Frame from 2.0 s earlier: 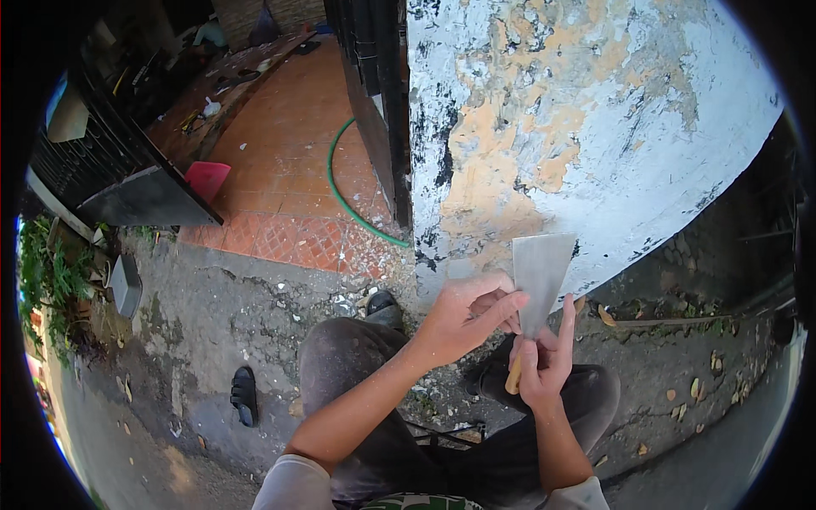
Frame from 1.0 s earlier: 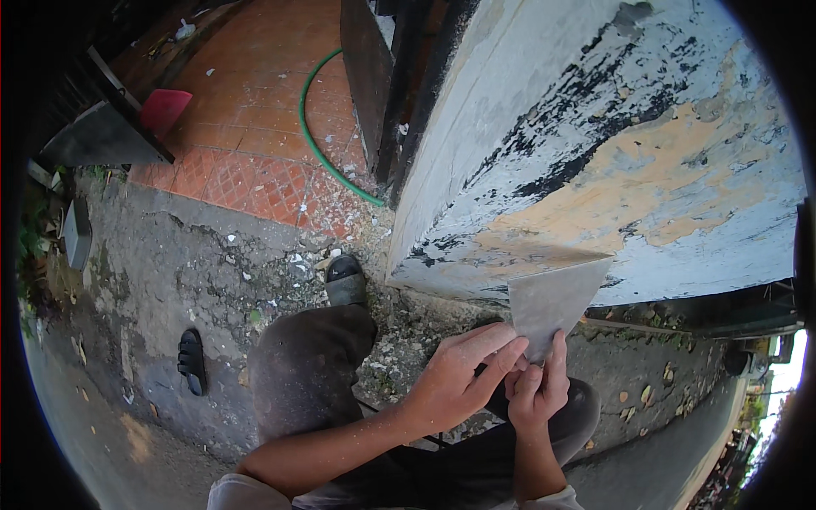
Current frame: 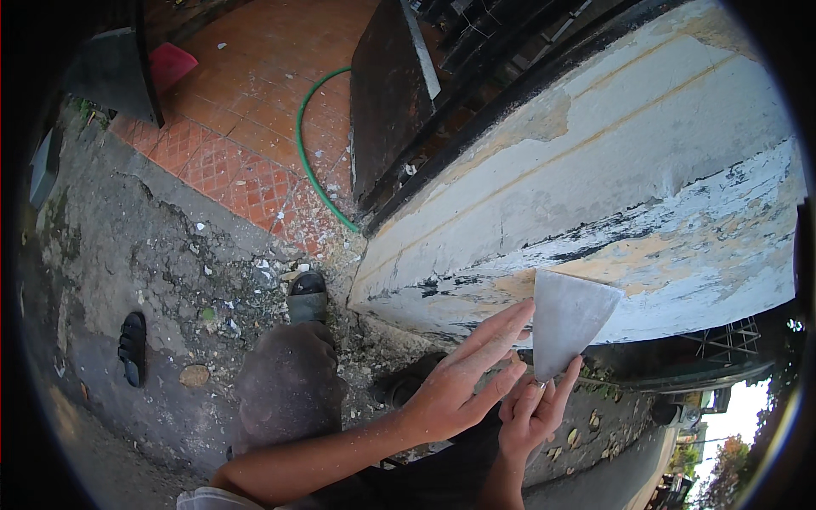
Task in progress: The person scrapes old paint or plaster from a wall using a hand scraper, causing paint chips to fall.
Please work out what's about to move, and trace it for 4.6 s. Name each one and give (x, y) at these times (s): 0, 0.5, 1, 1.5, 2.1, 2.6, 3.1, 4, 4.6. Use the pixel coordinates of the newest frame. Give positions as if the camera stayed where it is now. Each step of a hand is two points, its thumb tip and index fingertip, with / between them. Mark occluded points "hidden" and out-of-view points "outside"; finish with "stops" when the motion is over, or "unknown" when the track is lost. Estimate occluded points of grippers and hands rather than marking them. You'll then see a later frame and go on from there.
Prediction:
metal hand scraper with wooden handle: (566, 326) (558, 313) (564, 324) (558, 304) (569, 311) (562, 312) (558, 308) (555, 333) (552, 333)
left hand: (520, 369)/(524, 304) (529, 360)/(535, 296) (517, 364)/(534, 304) (521, 352)/(528, 287) (528, 375)/(533, 309) (525, 394)/(524, 321) (522, 382)/(525, 313) (491, 330)/(496, 303) (519, 366)/(512, 303)
right hand: (534, 384)/(574, 358) (531, 365)/(568, 345) (532, 377)/(572, 351) (488, 356)/(510, 336) (522, 363)/(558, 344) (527, 366)/(564, 346) (528, 354)/(560, 333) (534, 393)/(570, 365) (532, 388)/(568, 361)

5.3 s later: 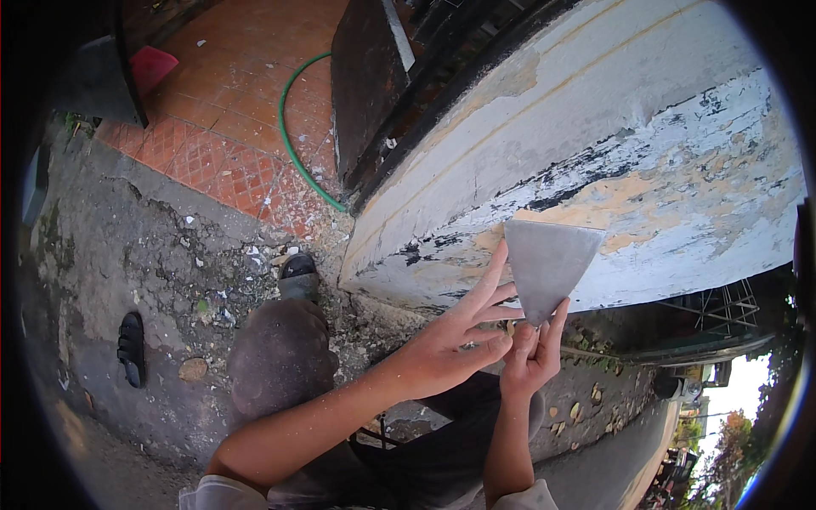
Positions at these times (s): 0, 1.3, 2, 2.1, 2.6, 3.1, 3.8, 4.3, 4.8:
metal hand scraper with wooden handle: (546, 273) (524, 296) (419, 203) (403, 217) (539, 307) (530, 290) (521, 294) (460, 287) (437, 291)
left hand: (518, 334)/(493, 248) (499, 340)/(466, 273) (482, 321)/(484, 277) (467, 326)/(473, 286) (494, 346)/(494, 311) (522, 372)/(541, 369) (536, 398)/(545, 397) (531, 395)/(539, 397) (520, 370)/(525, 374)
right hand: (528, 326)/(565, 299) (517, 348)/(544, 321) (464, 277)/(474, 223) (456, 287)/(458, 236) (548, 353)/(563, 325) (551, 326)/(560, 299) (537, 340)/(547, 311) (484, 331)/(491, 303) (468, 342)/(472, 311)

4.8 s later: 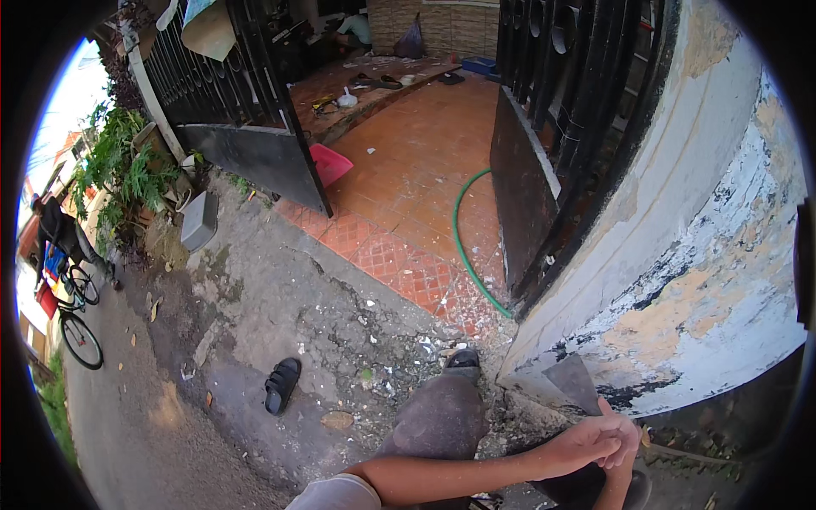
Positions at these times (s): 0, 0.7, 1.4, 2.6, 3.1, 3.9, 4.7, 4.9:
metal hand scraper with wooden handle: (579, 388) (615, 383) (648, 414) (626, 391) (628, 393) (637, 426) (645, 410) (630, 377)
left hand: (623, 438)/(629, 447) (622, 445)/(630, 452) (632, 455)/(637, 465) (626, 465)/(629, 473) (624, 466)/(628, 472) (629, 480)/(635, 484) (628, 482)/(636, 482) (627, 487)/(636, 487)
right hand: (596, 434)/(605, 405) (619, 430)/(638, 396) (646, 451)/(661, 424) (632, 431)/(645, 401) (634, 435)/(647, 405) (635, 476)/(654, 448) (641, 444)/(663, 421) (635, 420)/(650, 393)

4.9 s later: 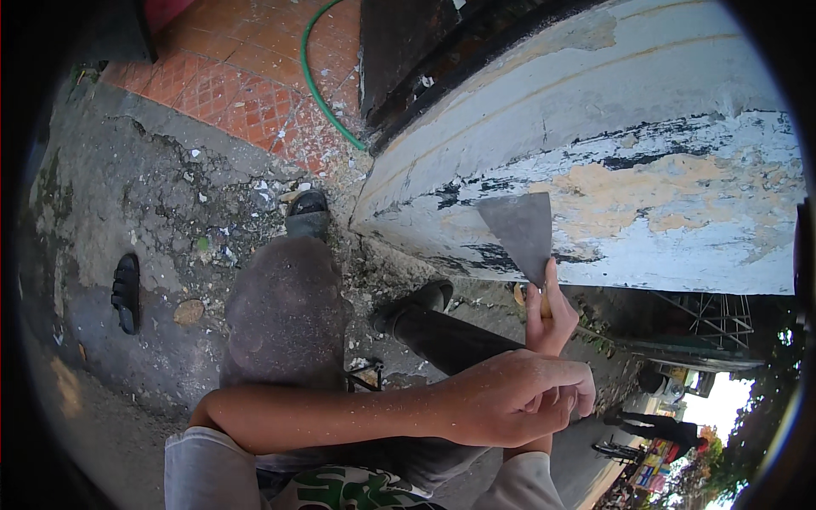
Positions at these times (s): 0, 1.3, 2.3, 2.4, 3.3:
metal hand scraper with wooden handle: (527, 242) (557, 285) (549, 253) (562, 276) (534, 253)
left hand: (571, 405)/(578, 402) (582, 394)/(585, 389) (577, 418)/(584, 409) (583, 406)/(589, 399) (590, 392)/(591, 389)
right hand: (534, 295)/(553, 267) (543, 313)/(561, 285) (553, 297)/(577, 270) (554, 312)/(573, 286) (531, 302)/(557, 275)

